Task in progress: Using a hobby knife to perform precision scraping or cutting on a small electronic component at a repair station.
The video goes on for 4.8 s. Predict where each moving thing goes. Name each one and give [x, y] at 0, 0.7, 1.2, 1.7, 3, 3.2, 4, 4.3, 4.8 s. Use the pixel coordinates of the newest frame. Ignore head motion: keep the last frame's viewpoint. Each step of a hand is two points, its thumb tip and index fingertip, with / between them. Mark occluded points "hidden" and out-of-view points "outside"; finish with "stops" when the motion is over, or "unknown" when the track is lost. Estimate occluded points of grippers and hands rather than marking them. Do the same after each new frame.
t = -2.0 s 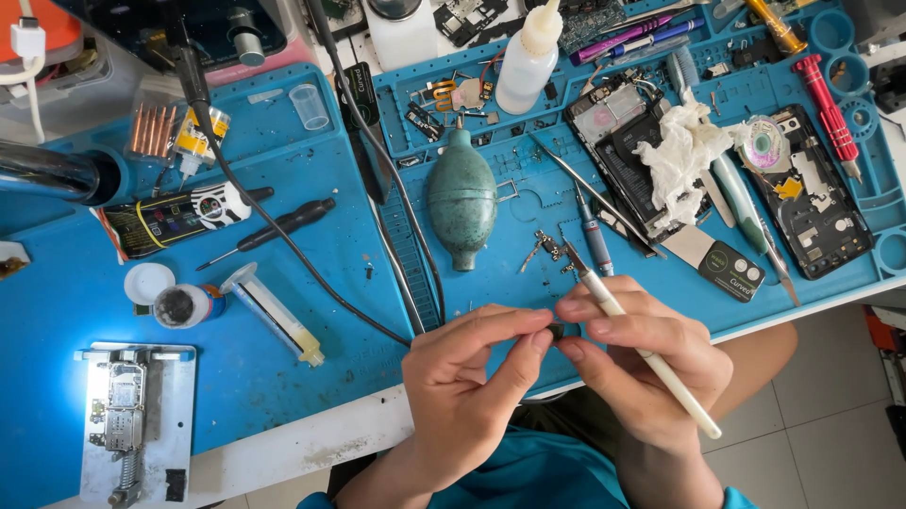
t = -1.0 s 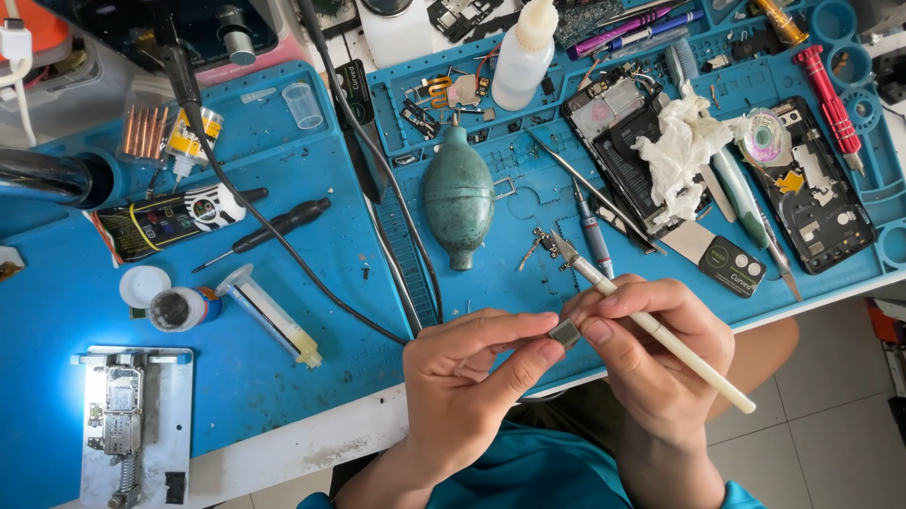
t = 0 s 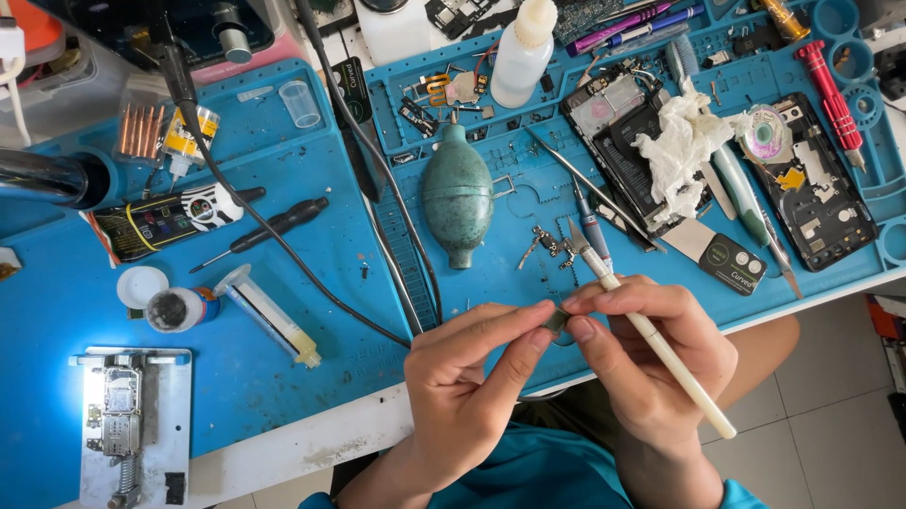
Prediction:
white-handled hobby knife: [650, 334] [649, 336] [605, 330] [577, 345] [639, 356] [615, 357] [603, 359] stops
small square dark chip: [559, 321] [564, 322] [501, 337] [462, 363] [446, 370] [446, 376] [451, 373] stops
left hand: [544, 339]/[548, 308] [562, 340]/[558, 305] [482, 360]/[493, 311] [442, 389]/[450, 357] [435, 390]/[435, 354] [435, 392]/[434, 355] [439, 387]/[440, 353] [441, 388]/[443, 355] [439, 390]/[447, 357]
right hand: [578, 326]/[607, 312] [587, 309]/[596, 308] [526, 349]/[566, 328] [488, 372]/[539, 335] [638, 369]/[611, 348] [606, 374]/[596, 360] [593, 377]/[580, 358] stops

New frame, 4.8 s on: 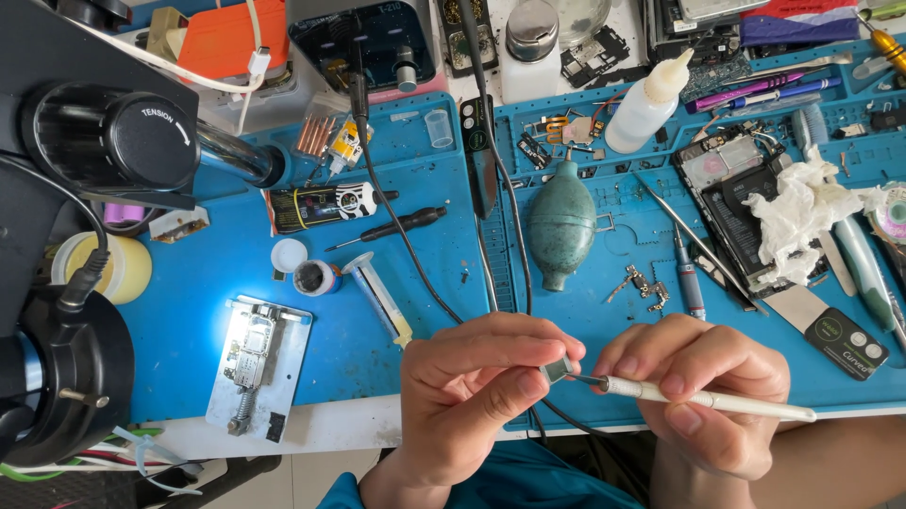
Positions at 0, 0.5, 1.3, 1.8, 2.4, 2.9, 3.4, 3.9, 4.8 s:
white-handled hobby knife: [694, 396] [694, 395] [711, 397] [694, 399] [690, 394] [692, 395] [693, 401] [699, 424] [691, 430]
right hand: [679, 409]/[670, 392] [682, 409]/[672, 390] [708, 413]/[698, 395] [686, 415]/[681, 397] [680, 412]/[674, 393] [684, 414]/[677, 393] [686, 418]/[676, 398] [684, 439]/[681, 420] [669, 439]/[670, 422]

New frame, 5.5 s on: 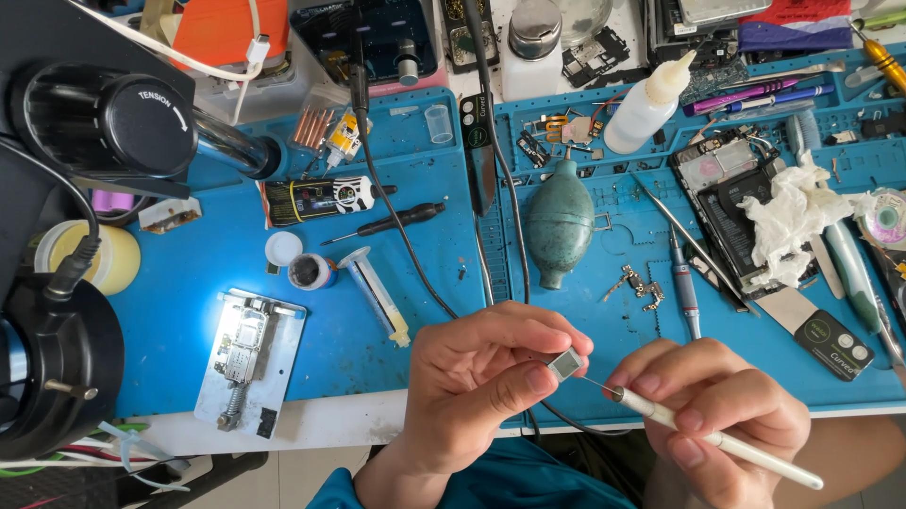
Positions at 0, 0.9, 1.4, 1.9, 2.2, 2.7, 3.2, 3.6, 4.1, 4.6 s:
white-handled hobby knife: [699, 431] [703, 431] [698, 427] [698, 416] [693, 426] [708, 429] [737, 409] [659, 343] [659, 346] [691, 353]
small square dark chip: [565, 365] [577, 366] [583, 369] [582, 375] [583, 373] [578, 367] [574, 334] [587, 326] [588, 328] [604, 339]
left hand: [551, 375]/[562, 341] [567, 390]/[562, 351] [574, 392]/[567, 352] [572, 391]/[570, 344] [569, 389]/[568, 345] [563, 382]/[565, 339] [559, 338]/[575, 317] [576, 329]/[573, 290] [576, 334]/[576, 311] [568, 329]/[586, 302]
right hand: [684, 442]/[686, 428] [676, 436]/[681, 423] [682, 440]/[678, 422] [679, 429]/[680, 409] [673, 437]/[672, 416] [690, 440]/[684, 420] [697, 389]/[716, 392] [585, 354]/[620, 334] [590, 356]/[625, 343] [607, 365]/[660, 357]

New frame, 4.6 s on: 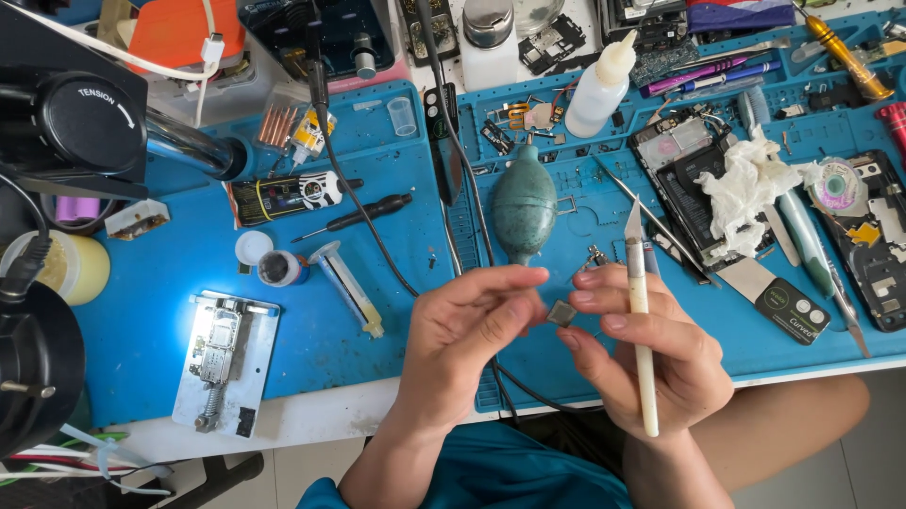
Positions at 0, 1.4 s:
white-handled hobby knife: [643, 320] [637, 353]
small square dark chip: [562, 312] [546, 357]
left hand: [524, 305]/[543, 278] [532, 381]/[541, 318]
right hand: [567, 338]/[613, 325] [560, 389]/[616, 371]

